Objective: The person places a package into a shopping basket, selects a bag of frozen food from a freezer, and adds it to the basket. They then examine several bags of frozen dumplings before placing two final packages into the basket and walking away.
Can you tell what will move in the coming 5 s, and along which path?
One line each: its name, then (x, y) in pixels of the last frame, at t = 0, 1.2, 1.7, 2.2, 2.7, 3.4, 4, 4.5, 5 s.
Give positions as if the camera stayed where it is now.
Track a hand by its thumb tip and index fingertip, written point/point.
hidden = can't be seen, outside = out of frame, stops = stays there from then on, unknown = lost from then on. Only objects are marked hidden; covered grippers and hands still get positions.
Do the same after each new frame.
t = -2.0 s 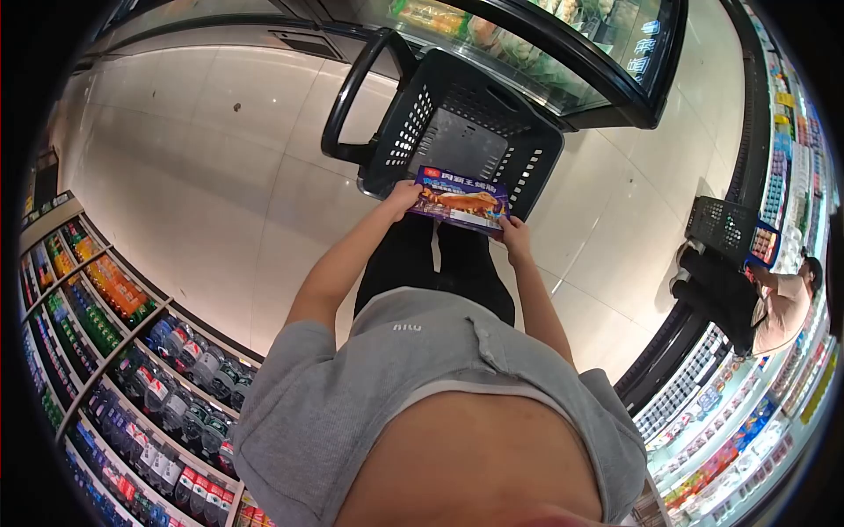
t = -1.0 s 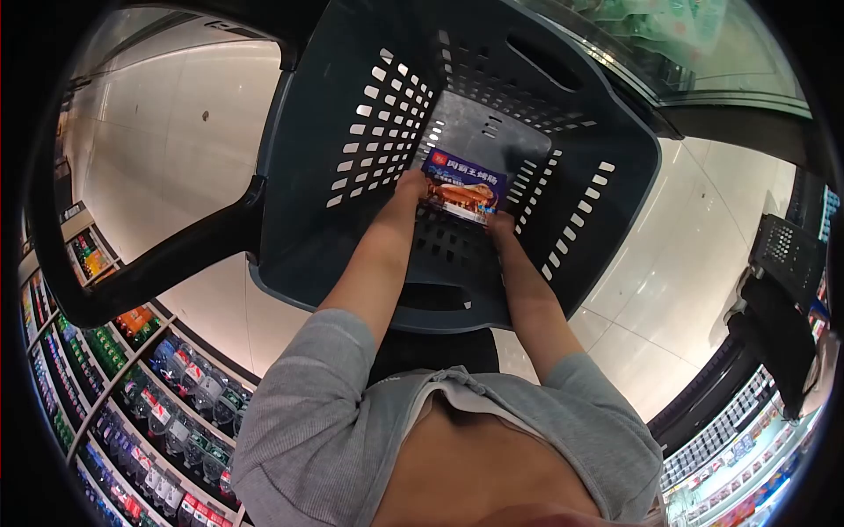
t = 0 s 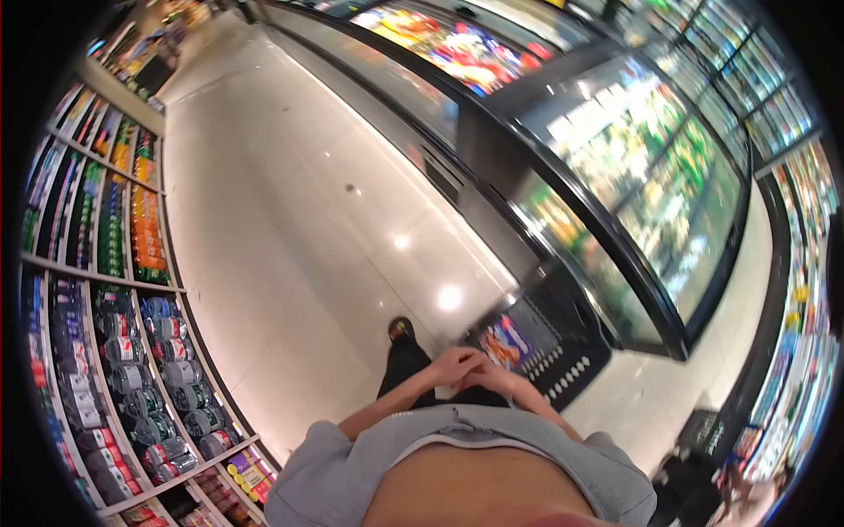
left hand: (480, 359)/(484, 364) (390, 51)/(394, 56) (413, 26)/(416, 27) (402, 30)/(404, 27) (402, 29)/(402, 28) (403, 32)/(403, 31) (402, 34)/(403, 33) (403, 34)/(402, 35) (405, 39)/(404, 41)
right hand: (461, 377)/(453, 373) (380, 56)/(372, 59) (452, 53)/(449, 56) (430, 48)/(430, 51) stops

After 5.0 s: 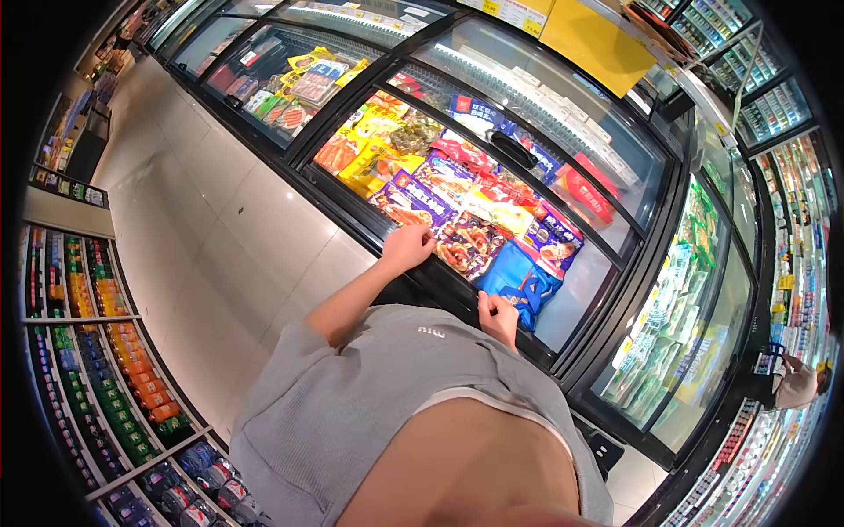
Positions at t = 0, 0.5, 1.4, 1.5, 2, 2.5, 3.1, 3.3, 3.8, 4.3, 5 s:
yellow frozen chicken bag: (377, 167) (377, 167) (391, 168) (393, 165) (382, 170) (384, 140) (401, 167) (428, 161) (484, 89) (503, 97) (502, 113)
sliding glass freezer lid with black handle: (534, 115) (534, 115) (534, 115) (534, 115) (534, 115) (534, 115) (534, 115) (534, 115) (534, 115) (534, 115) (524, 151)
left hand: (433, 242)/(428, 240) (425, 190)/(419, 195) (365, 188)/(362, 198) (365, 187)/(363, 198) (371, 183)/(370, 187) (378, 145)/(375, 147) (395, 178)/(390, 184) (415, 174)/(416, 174) (464, 91)/(464, 85) (483, 115)/(478, 129) (474, 128)/(469, 146)
right hand: (482, 295)/(490, 312) (500, 286)/(499, 304) (413, 178)/(415, 187) (399, 172)/(398, 182) (381, 187)/(378, 187) (388, 156)/(384, 155) (430, 217)/(412, 224) (450, 222)/(439, 220) (508, 138)/(504, 126) (519, 138)/(519, 139) (507, 158)/(510, 163)

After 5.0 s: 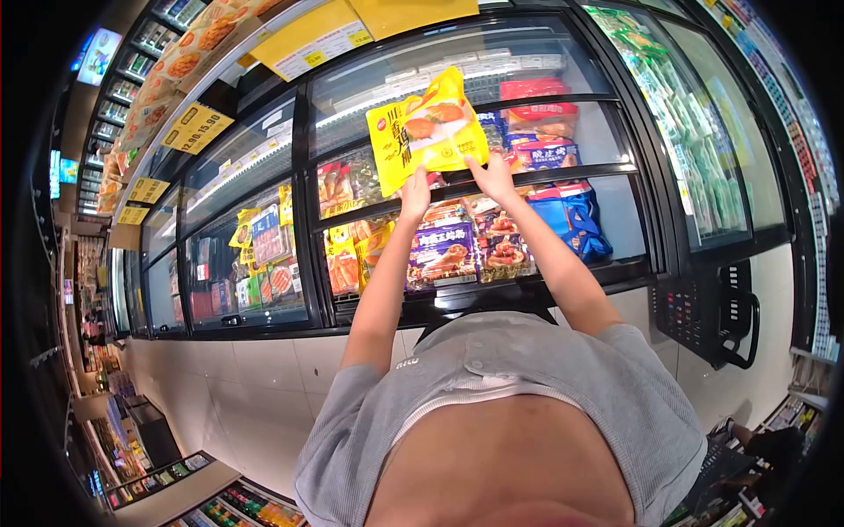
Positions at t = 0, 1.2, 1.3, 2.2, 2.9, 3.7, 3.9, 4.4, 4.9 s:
yellow frozen chicken bag: (426, 132) (451, 245) (453, 241) (532, 427) (612, 486) (664, 484) (698, 469) (739, 454) (775, 432)
sliding glass freezer lid with black handle: (468, 134) (631, 247) stops
left hand: (419, 164)/(430, 177) (386, 283)/(391, 297) (383, 275)/(390, 288) (494, 363)/(523, 373) (596, 451)/(608, 435) (679, 447)/(673, 447) (712, 433)/(707, 432) (751, 424)/(747, 423) (772, 431)/(775, 425)
right hand: (467, 158)/(472, 158) (511, 233)/(508, 236) (501, 227)/(501, 227) (546, 483)/(552, 467) (618, 523)/(616, 516) (668, 512)/(668, 506) (697, 499)/(695, 495) (735, 483)/(731, 482) (760, 439)/(753, 434)

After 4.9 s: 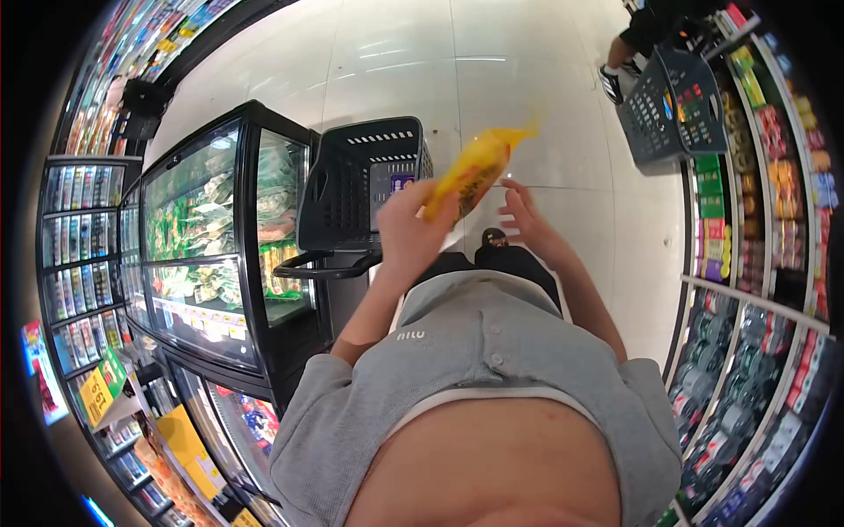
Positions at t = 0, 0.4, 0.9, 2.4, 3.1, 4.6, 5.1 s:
yellow frozen chicken bag: (472, 171) (460, 106) (392, 68) (358, 176) (392, 198) (427, 111) (427, 111)
black wheeled shopping basket: (367, 187) (367, 187) (367, 187) (367, 187) (367, 187) (358, 180) (357, 121)
left hand: (453, 202)/(446, 185) (433, 162)/(443, 141) (294, 147)/(301, 141) (341, 188)/(345, 185) (392, 215)/(395, 219) (318, 221)/(331, 233) (351, 136)/(343, 147)
right hand: (501, 199)/(503, 195) (488, 97)/(457, 111) (440, 48)/(426, 62) (398, 158)/(400, 168) (401, 173)/(399, 174) (392, 176)/(389, 178) (363, 138)/(354, 132)

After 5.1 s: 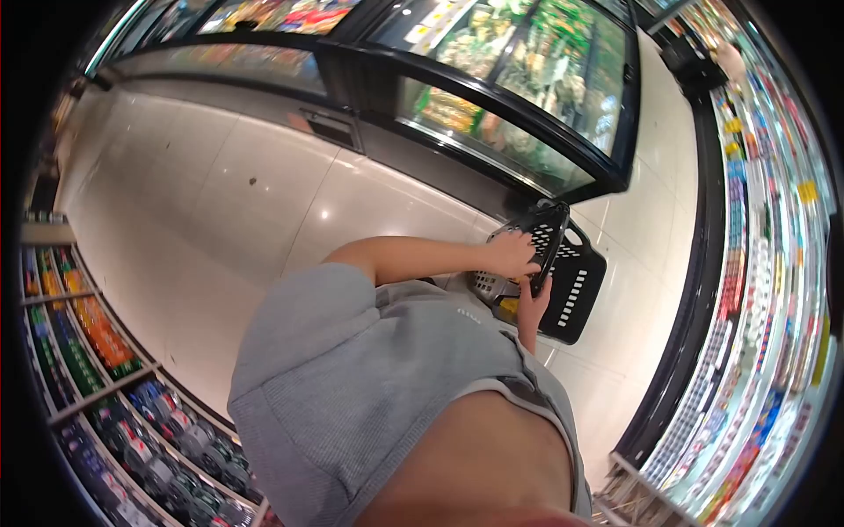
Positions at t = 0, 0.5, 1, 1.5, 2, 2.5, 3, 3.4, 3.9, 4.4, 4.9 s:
black wheeled shopping basket: (543, 277) (599, 315) (620, 296) (644, 240) (642, 181) (637, 147) (636, 111) (631, 70) stops
sliding glass freezer lid with black handle: (501, 46) (501, 46) (501, 46) (501, 46) (501, 46) (501, 46) (501, 46) (501, 46) (501, 46) (501, 46) (533, 65)
left hand: (532, 273)/(527, 256) (593, 314)/(604, 305) (626, 350)/(619, 331) (672, 289)/(663, 277) (688, 216)/(678, 203) (688, 171)/(679, 160) (692, 124)/(688, 119) (684, 97)/(681, 96) (659, 85)/(654, 85) (622, 72)/(620, 71) (613, 70)/(615, 73)
right hand: (523, 279)/(534, 272) (582, 352)/(589, 341) (623, 368)/(625, 355) (668, 302)/(669, 298) (682, 227)/(682, 223) (687, 183)/(686, 177) (686, 131)/(688, 127) (676, 101)/(673, 97) (666, 79)/(663, 74) (645, 67)/(643, 60) (617, 56)/(609, 49)

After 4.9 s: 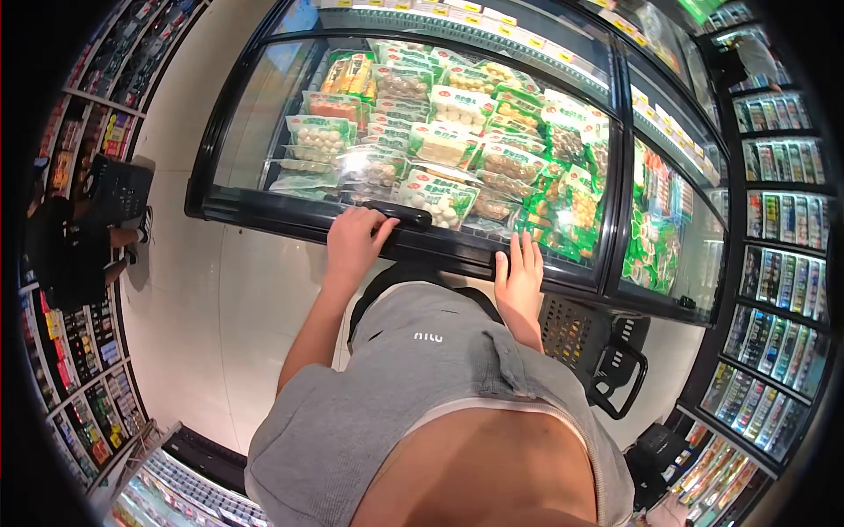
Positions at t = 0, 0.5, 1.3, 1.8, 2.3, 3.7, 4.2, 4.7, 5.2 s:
sliding glass freezer lid with black handle: (429, 138) (420, 104) (428, 38) stops
left hand: (392, 221)/(381, 224) (407, 160)/(392, 162) (545, 235)/(544, 234) (538, 270)/(540, 262) (434, 233)/(432, 228) (314, 145)/(305, 146) (339, 127)/(340, 128) (363, 152)/(363, 149) (356, 118)/(357, 118)
right hand: (501, 256)/(516, 237) (500, 199)/(527, 174) (516, 251)/(507, 235) (525, 278)/(513, 274) (556, 214)/(544, 216) (376, 189)/(386, 179) (383, 194)/(393, 185) (376, 179)/(383, 172) (391, 149)/(422, 120)

